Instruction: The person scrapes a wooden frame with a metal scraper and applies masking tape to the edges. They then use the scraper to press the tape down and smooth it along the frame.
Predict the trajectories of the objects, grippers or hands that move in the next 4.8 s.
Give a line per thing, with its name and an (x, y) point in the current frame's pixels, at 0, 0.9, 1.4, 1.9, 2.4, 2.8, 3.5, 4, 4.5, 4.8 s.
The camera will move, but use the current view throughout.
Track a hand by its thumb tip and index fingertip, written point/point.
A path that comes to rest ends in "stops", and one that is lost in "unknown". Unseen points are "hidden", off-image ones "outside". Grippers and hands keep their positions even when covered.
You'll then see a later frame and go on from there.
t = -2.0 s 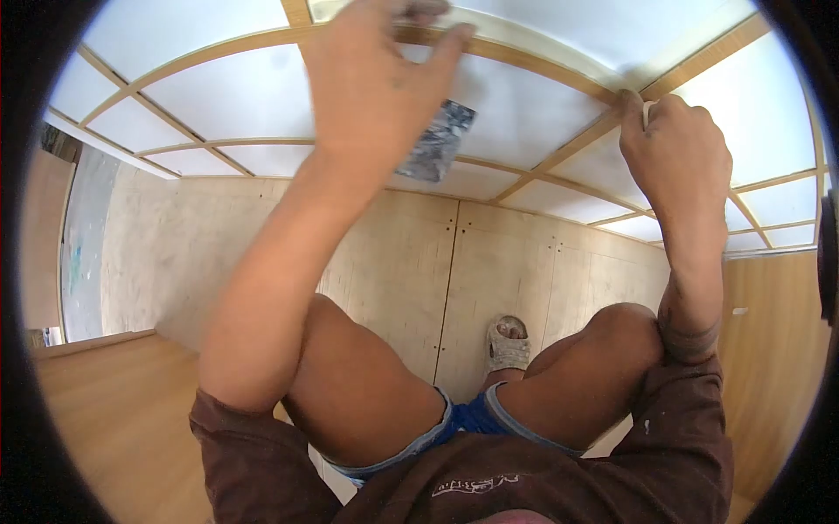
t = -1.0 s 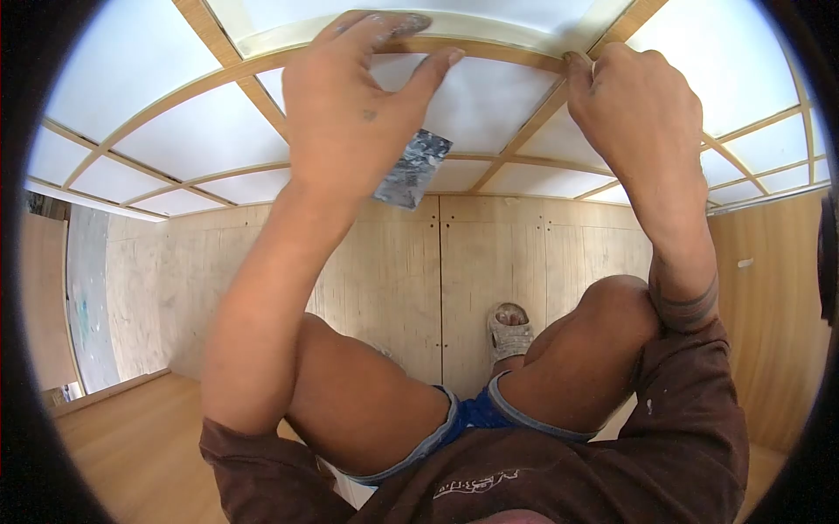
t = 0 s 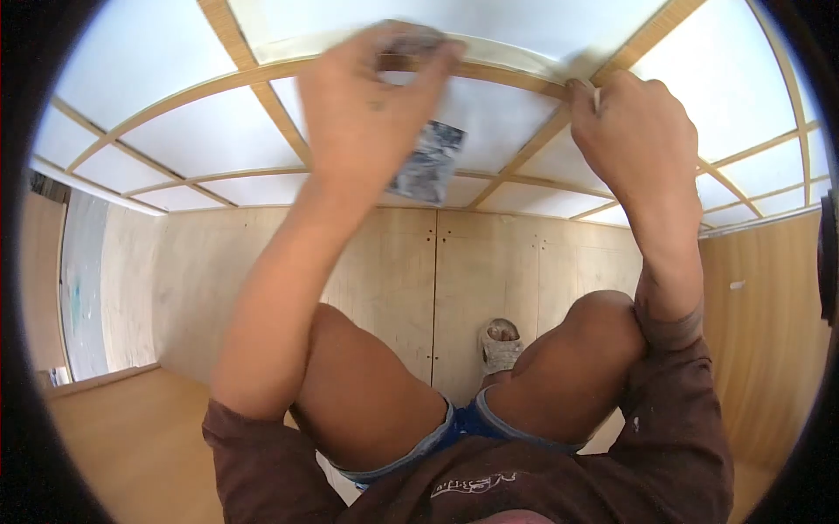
paint-stained metal scraper: (429, 161) (500, 203) (333, 130) (534, 125) (515, 171) (370, 307) (352, 286) (408, 224) (524, 65) (552, 67)
left hand: (463, 52)/(446, 44) (545, 117)/(541, 84) (347, 27)/(309, 52) (558, 68)/(514, 70) (561, 72)/(505, 83) (450, 234)/(375, 251) (387, 191)/(347, 237) (424, 214)/(410, 197) (538, 81)/(507, 65) (559, 79)/(533, 61)

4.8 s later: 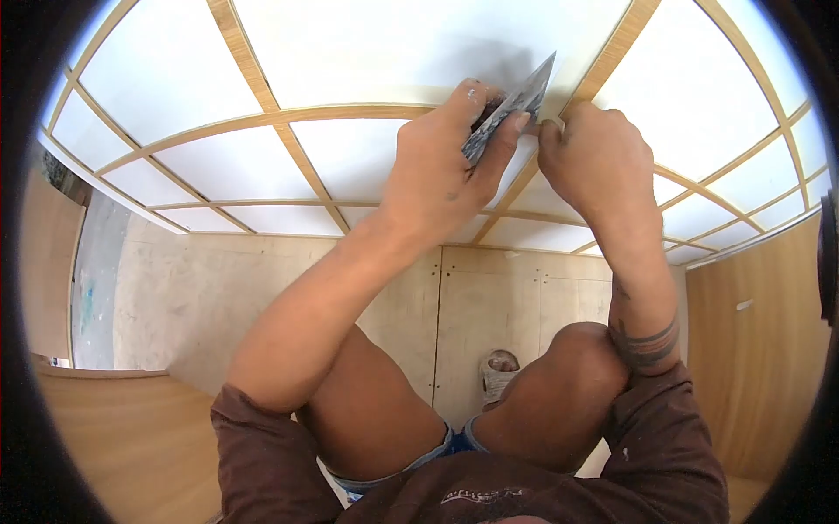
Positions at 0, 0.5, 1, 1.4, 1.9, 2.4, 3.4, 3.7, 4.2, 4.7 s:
paint-stained metal scraper: (511, 107) (522, 105) (540, 85) (552, 79) (564, 79) (570, 79) (518, 104) (447, 223) (414, 265) (400, 276)
roll of masking tape: (564, 129) (562, 128) (561, 126) (563, 140) (561, 147) (575, 157) (600, 179) (554, 231) (555, 217) (360, 192)
left hand: (518, 117)/(496, 105) (527, 106)/(510, 94) (545, 94)/(531, 79) (553, 92)/(538, 78) (561, 95)/(550, 83) (566, 97)/(554, 86) (526, 99)/(499, 87) (441, 223)/(433, 208) (402, 271)/(395, 256) (378, 282)/(382, 262)
right hand: (558, 126)/(575, 141) (560, 133)/(574, 142) (559, 128)/(576, 142) (547, 137)/(574, 161) (551, 139)/(573, 160) (566, 129)/(575, 173) (616, 159)/(621, 194) (555, 209)/(574, 213) (530, 164)/(512, 125) (327, 105)/(325, 110)

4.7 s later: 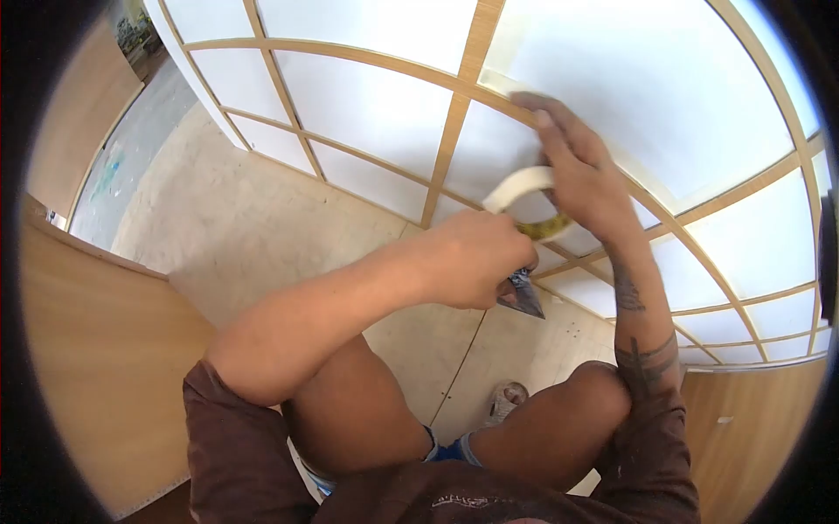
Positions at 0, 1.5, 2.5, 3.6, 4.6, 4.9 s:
paint-stained metal scraper: (520, 293) (465, 284) (403, 329) (476, 309) (487, 278) (482, 250)
roll of masking tape: (528, 204) (563, 276) (414, 250) (410, 254) (427, 238) (432, 234)
left hand: (498, 291)/(507, 273) (471, 259)/(464, 258) (414, 263)/(414, 260) (401, 251)/(410, 260) (424, 260)/(429, 245) (442, 242)/(444, 225)
right hand: (543, 113)/(522, 112) (572, 242)/(559, 252) (448, 260)/(449, 256) (456, 277)/(455, 278) (458, 214)/(462, 215) (470, 194)/(473, 188)

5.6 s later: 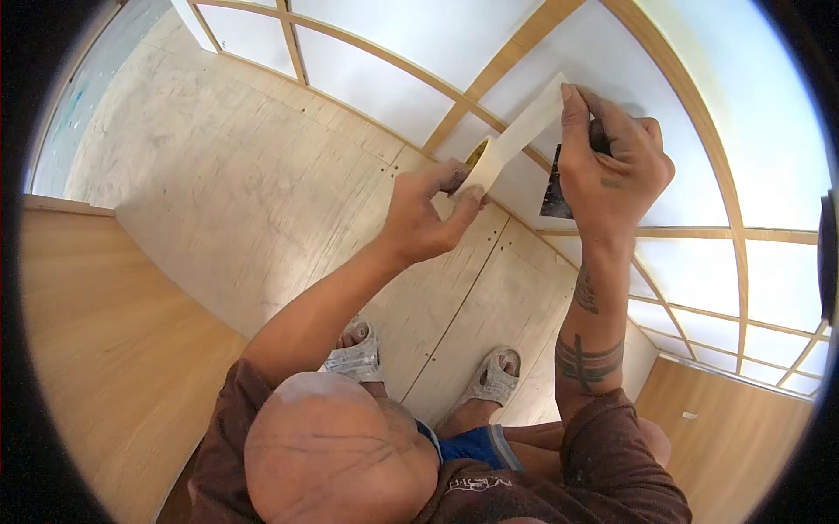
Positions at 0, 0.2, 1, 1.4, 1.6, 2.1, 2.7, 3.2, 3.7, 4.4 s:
paint-stained metal scraper: (561, 181) (572, 166) (565, 121) (564, 121) (564, 120) (562, 119) (577, 127) (570, 147) (567, 161) (559, 167)
roll of masking tape: (477, 172) (473, 191) (486, 143) (489, 143) (488, 142) (488, 139) (490, 138) (488, 137) (494, 127) (495, 156)
left hand: (483, 187)/(479, 184) (492, 177)/(484, 198) (498, 121)/(500, 146) (499, 120)/(500, 147) (498, 120)/(499, 145) (499, 119)/(500, 144) (499, 117)/(502, 143) (502, 108)/(499, 144) (507, 97)/(501, 132) (505, 127)/(498, 172)
right hand: (568, 99)/(576, 87) (590, 73)/(595, 68) (604, 14)/(605, 26) (611, 23)/(606, 37) (609, 14)/(610, 30) (604, 14)/(607, 27) (621, 21)/(620, 67) (606, 22)/(603, 80) (601, 20)/(596, 94) (585, 36)/(591, 109)

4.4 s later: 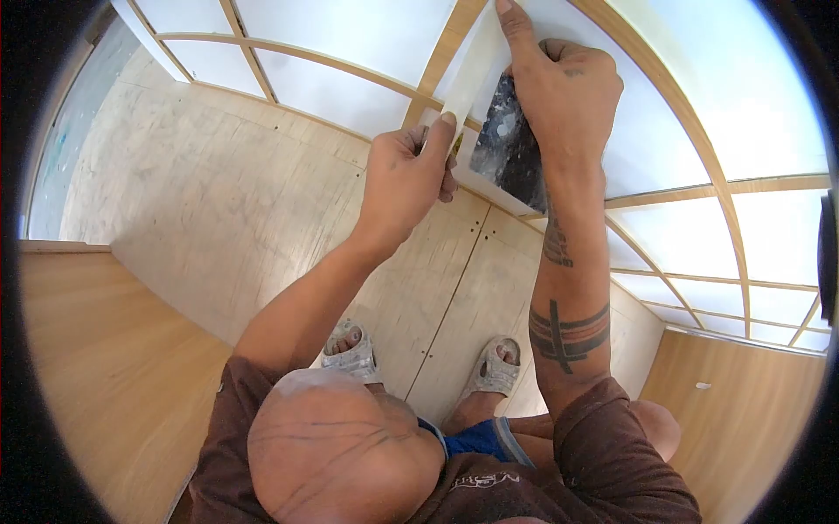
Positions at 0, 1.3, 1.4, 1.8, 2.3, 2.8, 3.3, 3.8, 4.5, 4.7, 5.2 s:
paint-stained metal scraper: (509, 144) (497, 143) (495, 141) (497, 141) (515, 127) (483, 140) (482, 165) (478, 185) (469, 183) (468, 172) (467, 168)
roll of masking tape: (448, 144) (444, 144) (443, 138) (449, 131) (449, 127) (450, 124) (448, 124) (449, 143) (446, 145) (449, 126) (449, 121)
left hand: (453, 114)/(455, 160) (438, 106)/(438, 152) (439, 97)/(440, 142) (450, 82)/(450, 119) (449, 80)/(451, 117) (447, 79)/(449, 118) (455, 79)/(449, 117) (445, 96)/(446, 133) (440, 97)/(445, 138) (446, 84)/(447, 124) (447, 82)/(446, 121)
right hand: (513, 7)/(534, 80) (504, 7)/(522, 84) (504, 7)/(524, 82) (505, 5)/(526, 82) outside/(534, 57) (502, 10)/(508, 70) (472, 49)/(487, 98) (456, 75)/(479, 121) (455, 75)/(472, 124) (459, 66)/(477, 109) (458, 64)/(474, 105)

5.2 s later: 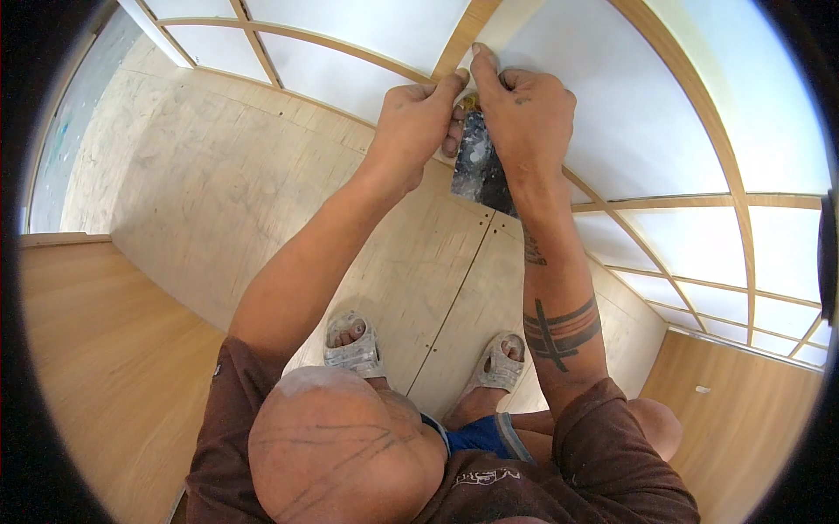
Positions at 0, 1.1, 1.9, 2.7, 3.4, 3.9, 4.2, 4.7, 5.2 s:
paint-stained metal scraper: (482, 162) (488, 152) (492, 273) (483, 157) (479, 155) (481, 156) (476, 158) (472, 162) (468, 164)
roll of masking tape: (465, 111) (464, 108) (466, 123) (463, 101) (443, 114) (428, 151) (434, 145) stops
left hand: (464, 70)/(462, 112) (468, 66)/(468, 105) (470, 71)/(465, 104) (474, 62)/(465, 101) (437, 111)/(444, 137) (436, 124)/(433, 161) (442, 109)/(435, 148) (442, 105)/(431, 141) (445, 108)/(435, 135)
right hand: (476, 52)/(492, 96) (501, 26)/(510, 72) (454, 243)/(484, 239) (481, 63)/(498, 103) (473, 62)/(494, 101) (473, 62)/(501, 107) (468, 66)/(490, 104) (461, 78)/(482, 109) (459, 83)/(479, 111)

